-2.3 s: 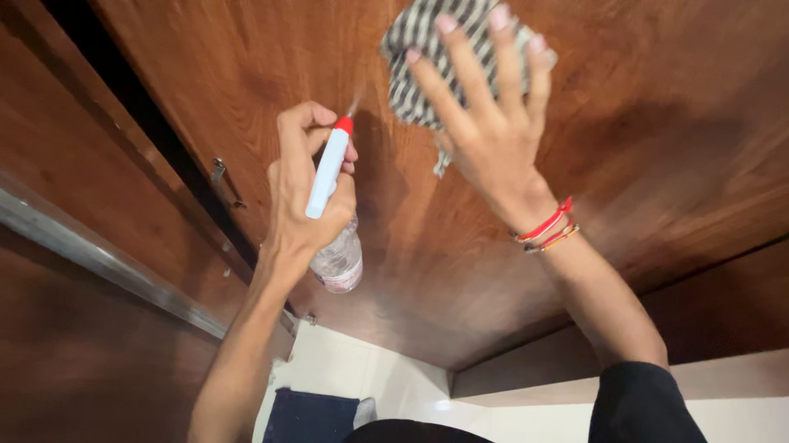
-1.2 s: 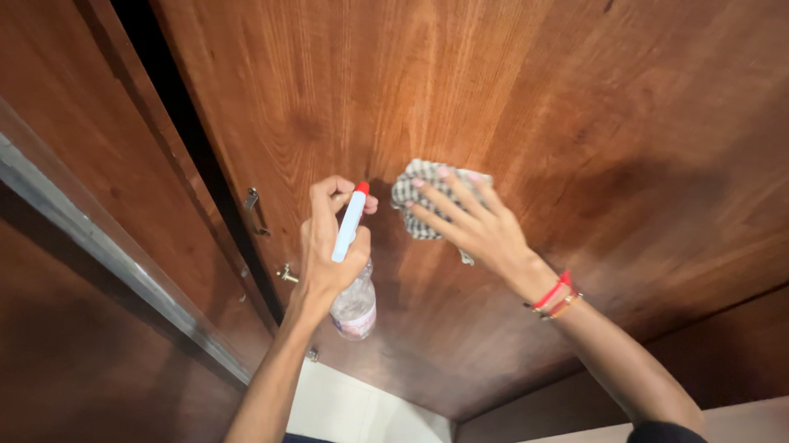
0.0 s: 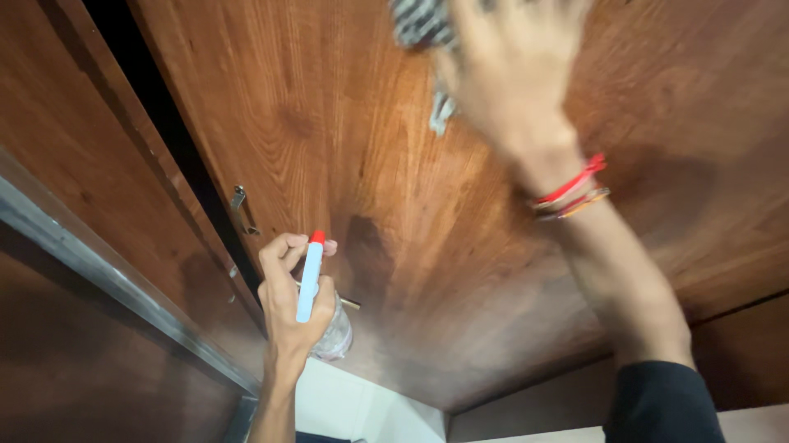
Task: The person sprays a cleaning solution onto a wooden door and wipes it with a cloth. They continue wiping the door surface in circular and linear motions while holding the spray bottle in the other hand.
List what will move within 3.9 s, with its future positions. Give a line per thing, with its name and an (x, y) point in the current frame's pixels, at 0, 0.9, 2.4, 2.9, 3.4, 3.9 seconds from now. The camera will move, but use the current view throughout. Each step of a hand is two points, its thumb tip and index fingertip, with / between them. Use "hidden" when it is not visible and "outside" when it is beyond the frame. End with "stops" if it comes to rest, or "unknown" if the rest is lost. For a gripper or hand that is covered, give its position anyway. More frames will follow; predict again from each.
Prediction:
clear spray bottle with white trigger head and red nozzle: (320, 305) (320, 323) (383, 312) (378, 316) (371, 318) (369, 312)
black and white checkered cloth: (429, 27) (415, 72) (648, 143) (516, 153) (622, 114) (594, 91)
left hand: (320, 274)/(299, 240) (311, 295)/(287, 264) (375, 287)/(360, 254) (372, 291)/(357, 257) (365, 291)/(346, 258) (365, 285)/(346, 254)
right hand: (440, 73)/(422, 2) (424, 104)/(415, 78) (567, 166)/(649, 118) (511, 184)/(486, 147) (592, 133)/(629, 72) (560, 106)/(586, 66)

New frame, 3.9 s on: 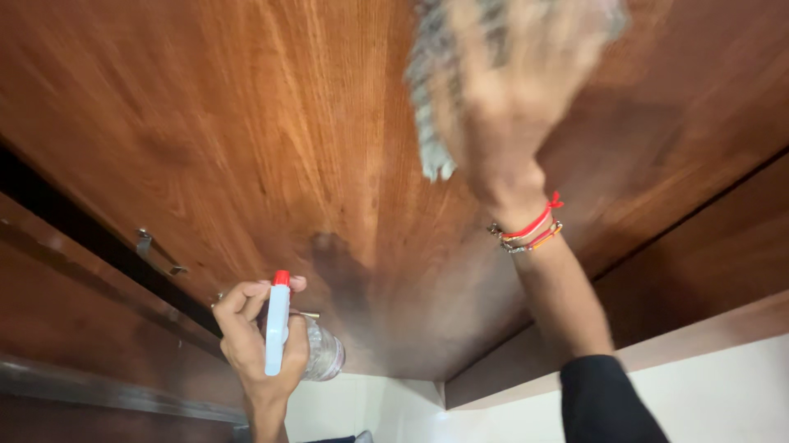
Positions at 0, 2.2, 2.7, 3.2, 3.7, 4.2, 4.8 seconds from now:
clear spray bottle with white trigger head and red nozzle: (302, 337) (309, 329) (315, 330) (318, 336) (318, 343) (320, 350) (334, 356)
black and white checkered cloth: (487, 43) outside (663, 32) (393, 137) (663, 126) (440, 219) (471, 194)
left hand: (293, 307)/(258, 284) (299, 304)/(267, 280) (305, 306)/(275, 279) (305, 310)/(276, 284) (309, 316)/(279, 289) (306, 324)/(277, 299) (321, 332)/(295, 309)
right hand: (455, 66)/(471, 14) (318, 28)/outside (645, 24)/outside (381, 173)/(360, 161) (625, 134)/(693, 100) (425, 241)/(409, 232) (442, 225)/(429, 211)

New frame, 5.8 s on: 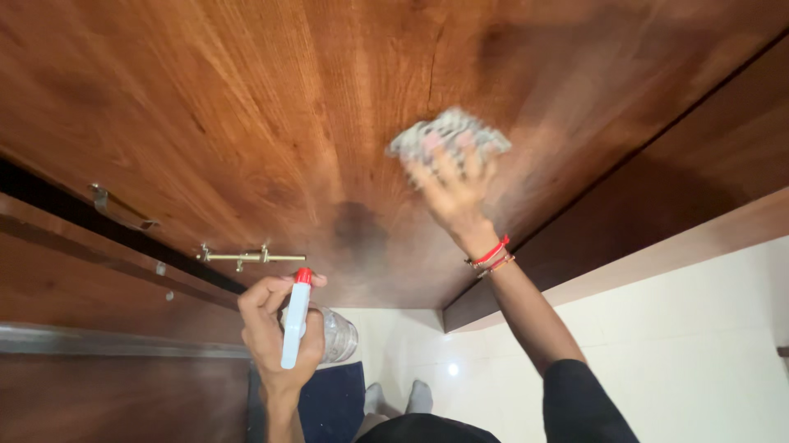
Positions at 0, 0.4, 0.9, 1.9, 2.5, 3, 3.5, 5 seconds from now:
clear spray bottle with white trigger head and red nozzle: (314, 327) (308, 331) (320, 319) (310, 307) (295, 318) (283, 322) (253, 328) (252, 271)
black and white checkered cloth: (448, 143) (475, 182) (430, 182) (476, 172) (401, 153) (341, 104) (373, 80) (403, 9)
left hand: (308, 305)/(282, 283) (307, 309)/(281, 286) (317, 295)/(296, 269) (306, 285)/(286, 259) (292, 293)/(270, 270) (280, 292)/(258, 266) (243, 288)/(201, 271) (246, 245)/(206, 216)
right hand: (421, 172)/(410, 159) (461, 198)/(444, 191) (425, 203)/(402, 196) (442, 192)/(437, 187) (382, 175)/(359, 170) (326, 143)/(304, 133) (347, 122)/(325, 108) (359, 56)/(334, 22)

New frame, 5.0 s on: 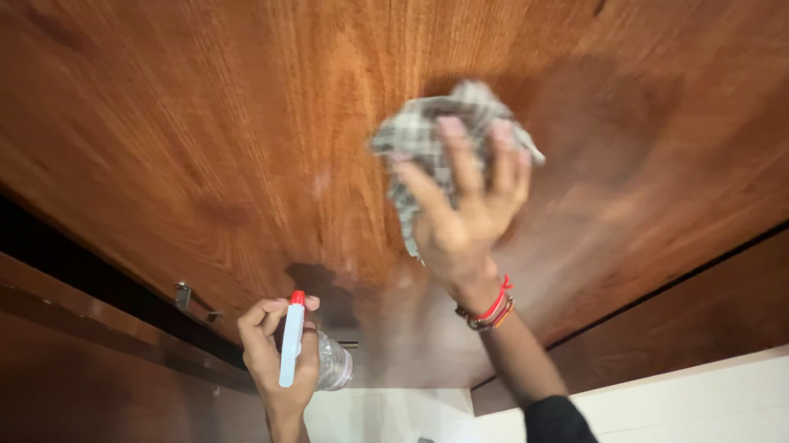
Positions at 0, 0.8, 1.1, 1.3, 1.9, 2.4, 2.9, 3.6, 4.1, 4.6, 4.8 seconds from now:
clear spray bottle with white trigger head and red nozzle: (312, 351) (312, 348) (315, 346) (317, 351) (319, 371) (336, 363) (324, 369) (316, 363) (318, 361) (318, 368) (321, 368)
black and white checkered cloth: (450, 148) (348, 162) (520, 95) (381, 69) (580, 214) (405, 248) (537, 245) (551, 241) (436, 236) (559, 271) (569, 230)
left hand: (306, 326)/(277, 302) (310, 322)/(284, 295) (313, 322)/(286, 295) (314, 327)/(286, 301) (316, 344)/(283, 327) (327, 339)/(295, 328) (317, 349)/(279, 335) (311, 335)/(278, 322) (313, 337)/(281, 319) (310, 342)/(278, 327) (315, 342)/(280, 327)
right hand: (414, 178)/(398, 160) (350, 207)/(320, 202) (473, 142)/(476, 83) (370, 139)/(332, 116) (543, 216)/(565, 193) (388, 272)/(369, 263) (515, 250)/(530, 237) (531, 248)/(550, 232) (405, 254)/(393, 250) (551, 267)/(586, 257) (540, 239)/(565, 221)

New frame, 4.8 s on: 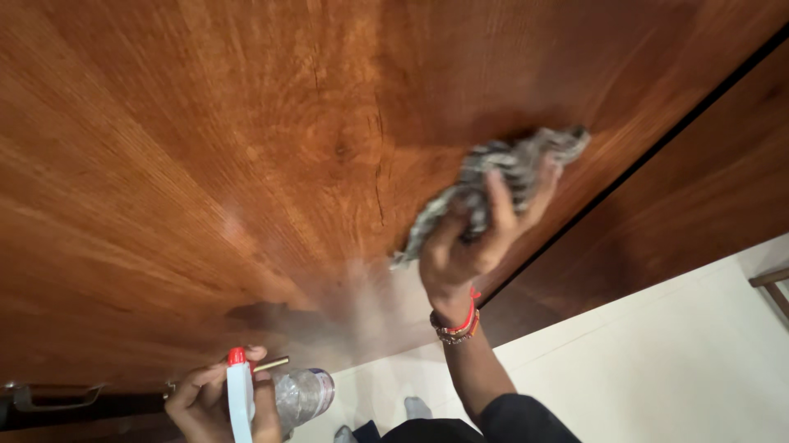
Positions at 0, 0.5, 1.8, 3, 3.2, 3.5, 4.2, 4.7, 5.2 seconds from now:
clear spray bottle with white trigger head and red nozzle: (274, 395) (284, 393) (290, 403) (287, 411) (298, 401) (316, 394) (283, 404) (229, 385) (168, 345)
black and white checkered cloth: (493, 185) (461, 194) (482, 212) (536, 145) (545, 153) (504, 199) (444, 218) (373, 166) (330, 148)
left hand: (260, 368)/(211, 371) (276, 366)/(231, 365) (278, 376)/(235, 378) (282, 384)/(239, 382) (296, 376)/(255, 370) (313, 375)/(277, 362) (276, 382)/(232, 384) (238, 366)/(191, 349) (171, 312)/(117, 294)
right hand: (466, 199)/(486, 177) (428, 213)/(428, 208) (466, 219)/(486, 204) (510, 163)/(526, 140) (523, 172)/(538, 152) (495, 210)/(505, 194) (418, 228)/(423, 224) (334, 196)/(327, 191) (308, 177)/(289, 169)

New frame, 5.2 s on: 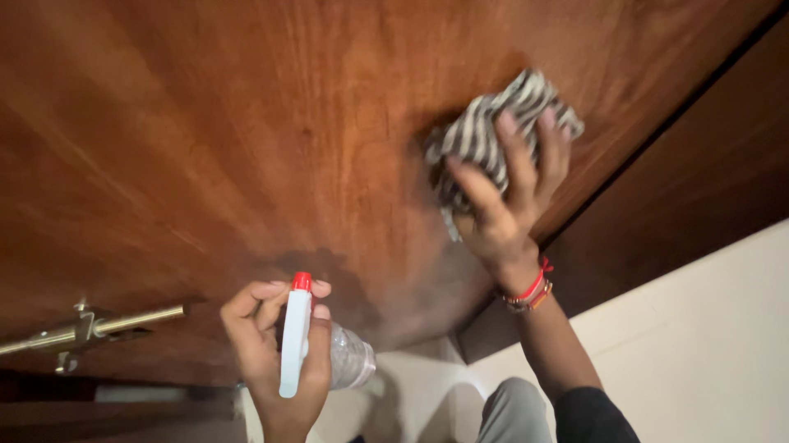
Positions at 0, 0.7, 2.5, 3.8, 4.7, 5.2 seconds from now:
clear spray bottle with white trigger head and red nozzle: (320, 347) (324, 369) (323, 294) (322, 347) (377, 368) (394, 374)
black and white checkered cloth: (499, 141) (405, 231) outside hidden (536, 204) (445, 259)
left hand: (318, 310)/(275, 287) (310, 308)/(267, 281) (323, 241)/(285, 204) (323, 294)/(288, 262) (380, 327)/(354, 291) (395, 338)/(371, 306)
right hand: (463, 173)/(451, 163) (407, 253)/(379, 258) outside unknown

